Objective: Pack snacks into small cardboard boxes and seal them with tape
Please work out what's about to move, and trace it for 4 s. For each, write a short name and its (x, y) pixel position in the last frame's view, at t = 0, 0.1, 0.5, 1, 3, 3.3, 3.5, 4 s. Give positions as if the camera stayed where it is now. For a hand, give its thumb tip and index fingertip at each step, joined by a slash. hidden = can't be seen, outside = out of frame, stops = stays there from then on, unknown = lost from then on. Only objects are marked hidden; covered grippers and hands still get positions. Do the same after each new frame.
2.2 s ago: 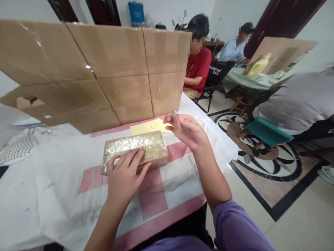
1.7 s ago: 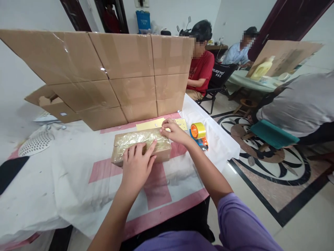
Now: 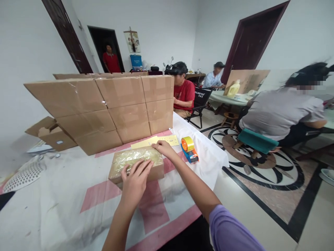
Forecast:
small taped cardboard box: (136, 165) (137, 165) (138, 168) (143, 169) (181, 117) stops
small cardboard box with flaps: (52, 135) (52, 135) (52, 135) (52, 135) (50, 127) (6, 134) (2, 162) (105, 163)
left hand: (145, 171)/(154, 163) (145, 171)/(155, 163) (144, 179)/(155, 170) (144, 190)/(151, 181) (58, 119)/(54, 120) outside outside (73, 190)/(68, 194)
right hand: (152, 146)/(157, 149) (152, 145)/(158, 149) (160, 169)/(158, 150) (158, 190)/(170, 152) unknown

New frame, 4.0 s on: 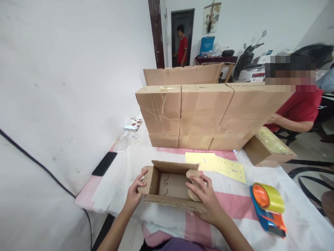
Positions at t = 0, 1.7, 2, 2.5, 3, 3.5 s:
small cardboard box with flaps: (172, 185) (173, 173) (173, 173) (173, 173) (169, 184) (171, 186)
purple soft packet: hidden (128, 124) (129, 142) (188, 175) (181, 172) (175, 172)
left hand: (145, 187)/(142, 188) (131, 129)/(120, 123) (127, 152)/(117, 134) (186, 197)/(177, 190) (170, 202)/(174, 202) (168, 206)/(173, 208)

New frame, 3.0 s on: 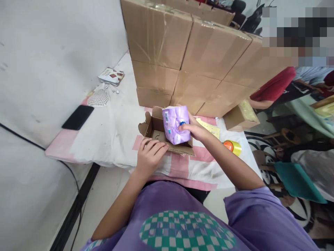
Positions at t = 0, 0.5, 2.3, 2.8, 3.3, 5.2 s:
small cardboard box with flaps: (164, 134) (166, 136) hidden hidden (171, 136) (171, 136)
tape dispenser with yellow tape roll: (232, 149) (232, 149) (240, 155) (235, 162) (222, 160) (231, 178)
right hand: (178, 128)/(176, 106) (172, 137)/(169, 111) (238, 147)/(248, 142) (242, 152)/(230, 152) (244, 160)/(225, 158) (243, 176)/(220, 168)

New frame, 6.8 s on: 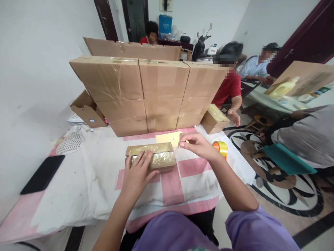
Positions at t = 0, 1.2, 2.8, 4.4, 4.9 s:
small cardboard box with flaps: (150, 158) (235, 124) (210, 114) stops
open cardboard box: (89, 110) (89, 110) (80, 105) (187, 182) (187, 177)
small round blue sticker: hidden hidden hidden (155, 187) (153, 194)
left hand: (156, 168)/(153, 153) (154, 172)/(160, 167) (73, 101)/(70, 105) (156, 187)/(156, 182) (152, 195)/(150, 192)
right hand: (178, 143)/(178, 150) (238, 145)/(261, 130) unknown

